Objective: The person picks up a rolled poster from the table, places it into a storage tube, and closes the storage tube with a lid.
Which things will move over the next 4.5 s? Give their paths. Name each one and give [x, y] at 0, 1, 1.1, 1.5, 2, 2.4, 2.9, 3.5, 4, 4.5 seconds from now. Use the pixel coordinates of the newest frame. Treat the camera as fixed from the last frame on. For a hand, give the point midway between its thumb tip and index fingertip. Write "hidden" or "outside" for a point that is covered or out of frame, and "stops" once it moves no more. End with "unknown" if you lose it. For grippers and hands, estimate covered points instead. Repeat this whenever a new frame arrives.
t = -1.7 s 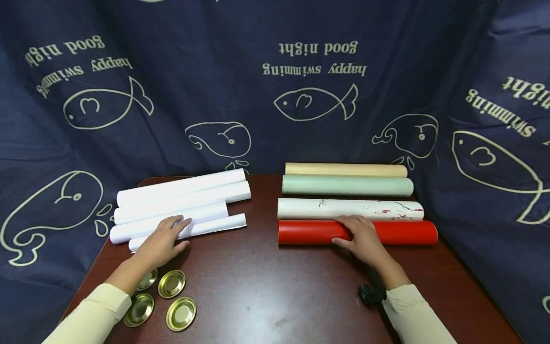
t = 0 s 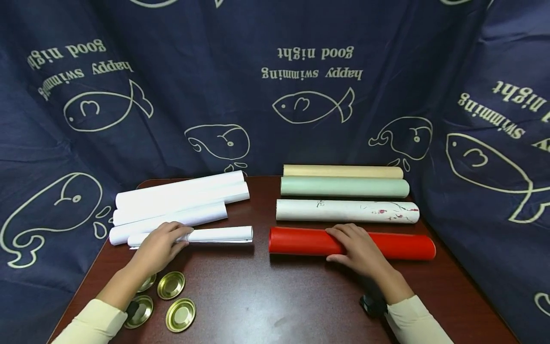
thin white rolled poster: [192, 237] [205, 243] [208, 243] [218, 243] [222, 246] [231, 255] [217, 257] [220, 258] [233, 259] [236, 251]
red storage tube: [352, 244] [343, 247] [342, 247] [338, 247] [332, 249] [329, 251] [330, 253] [329, 255] [326, 255] [321, 250]
left hand: [195, 237] [214, 244] [217, 245] [229, 245] [248, 249] [250, 257] [209, 259] [212, 263] [236, 263] [241, 255]
right hand: [332, 245] [328, 250] [327, 252] [323, 252] [317, 253] [314, 255] [313, 257] [313, 259] [311, 260] [307, 254]

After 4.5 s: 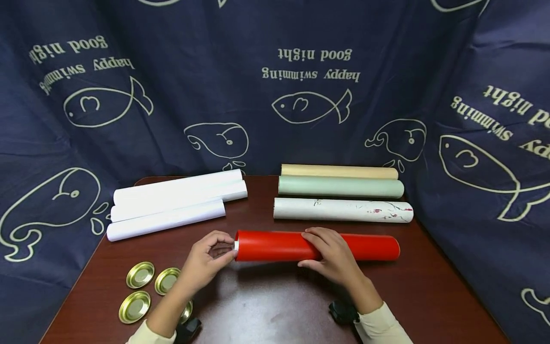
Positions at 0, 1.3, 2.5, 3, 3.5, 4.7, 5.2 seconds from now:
red storage tube: [318, 247] [312, 247] [315, 249] [310, 250] [312, 253] [345, 235] [338, 235]
gold metal lid: [167, 281] [172, 276] [200, 256] [219, 248] [230, 254] [271, 237] [270, 238]
left hand: [240, 251] [190, 278] [212, 255] [226, 250] [239, 255] [200, 234] [173, 218]
right hand: [305, 251] [304, 252] [303, 254] [299, 256] [301, 258] [328, 238] [336, 210]

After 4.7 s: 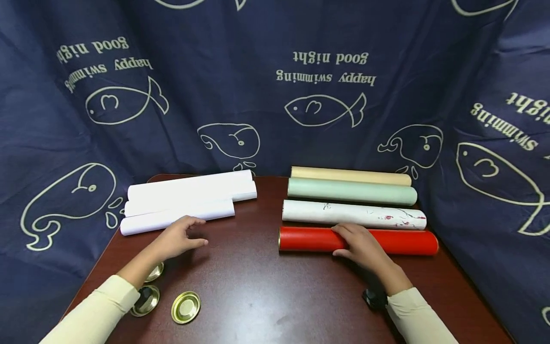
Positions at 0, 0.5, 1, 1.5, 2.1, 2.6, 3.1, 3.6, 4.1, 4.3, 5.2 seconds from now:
red storage tube: [358, 241] [355, 209] stops
gold metal lid: [280, 239] [279, 203] stops
lavender-white rolled poster: [177, 216] [178, 216] [178, 218] [179, 220] [179, 221] [181, 223] [181, 226] [185, 220] [200, 226] [206, 229] [217, 235]
white floral storage tube: [354, 215] [354, 215] [353, 214] [352, 213] [359, 201] [362, 230] [350, 224] [345, 229] [342, 233] stops
left hand: [210, 232] [184, 216] [180, 218] [181, 222] [182, 220] [182, 223] [183, 225] [187, 222] [199, 230] [204, 232] [222, 237]
right hand: [338, 242] [346, 215] [341, 211] [339, 212] [346, 201] [346, 226] [341, 227] [339, 230] [337, 236] [338, 236] [334, 240]

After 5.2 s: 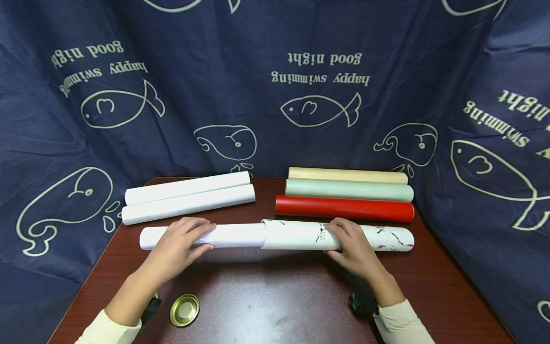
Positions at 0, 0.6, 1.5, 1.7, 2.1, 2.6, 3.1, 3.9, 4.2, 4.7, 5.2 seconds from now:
gold metal lid: [148, 273] [148, 273] [148, 273] [148, 273] [148, 273] [148, 273] [151, 270] [155, 266] [168, 255] [207, 248] [236, 248]
lavender-white rolled poster: [213, 236] [233, 245] [224, 246] [228, 247] [244, 247] hidden hidden hidden hidden hidden hidden
white floral storage tube: [337, 236] [331, 241] [332, 242] [331, 243] [330, 244] [328, 243] [328, 242] [327, 242] [326, 243] [326, 243] [323, 246]
left hand: [219, 238] [257, 244] [211, 245] [220, 247] [246, 247] [252, 249] [194, 251] [170, 265] [183, 255] [218, 247] [246, 247]
right hand: [332, 239] [323, 245] [324, 245] [323, 246] [323, 246] [323, 245] [322, 245] [322, 245] [321, 246] [320, 247] [318, 249]

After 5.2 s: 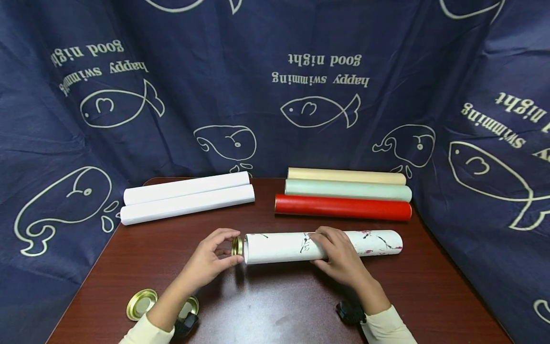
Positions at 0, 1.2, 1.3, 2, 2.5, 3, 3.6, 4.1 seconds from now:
gold metal lid: [237, 247] [247, 248] [246, 249] [273, 218] [274, 215] [270, 226] stops
white floral storage tube: [323, 246] [326, 246] [325, 247] [345, 225] [344, 218] [343, 230] stops
left hand: [246, 247] [256, 249] [257, 248] [204, 221] [194, 202] [201, 204] [198, 208] [199, 208]
right hand: [317, 249] [316, 251] [317, 250] [336, 226] [338, 219] [347, 199] [340, 188] [336, 187]

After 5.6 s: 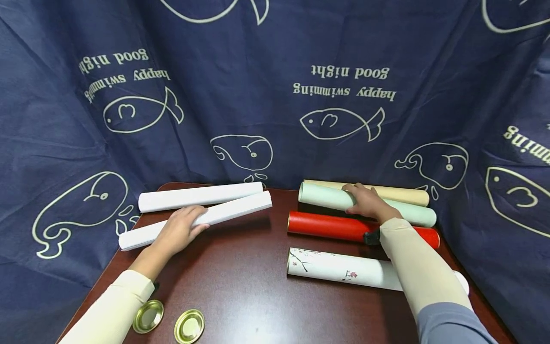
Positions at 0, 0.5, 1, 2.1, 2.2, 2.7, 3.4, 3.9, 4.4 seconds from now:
long white rolled poster: [197, 220] [201, 222] [203, 226] [205, 234] [207, 234] [216, 241] [243, 252] [237, 253] [236, 250]
mint green storage tube: [366, 204] [388, 203] [384, 238] [367, 242] [367, 242] [363, 248] [352, 252] stops
left hand: [213, 219] [217, 221] [220, 226] [219, 237] [221, 238] [240, 245] [280, 256] [246, 257] [203, 254]
right hand: [349, 201] [359, 194] [361, 228] [351, 242] [350, 243] [346, 248] [334, 254] stops

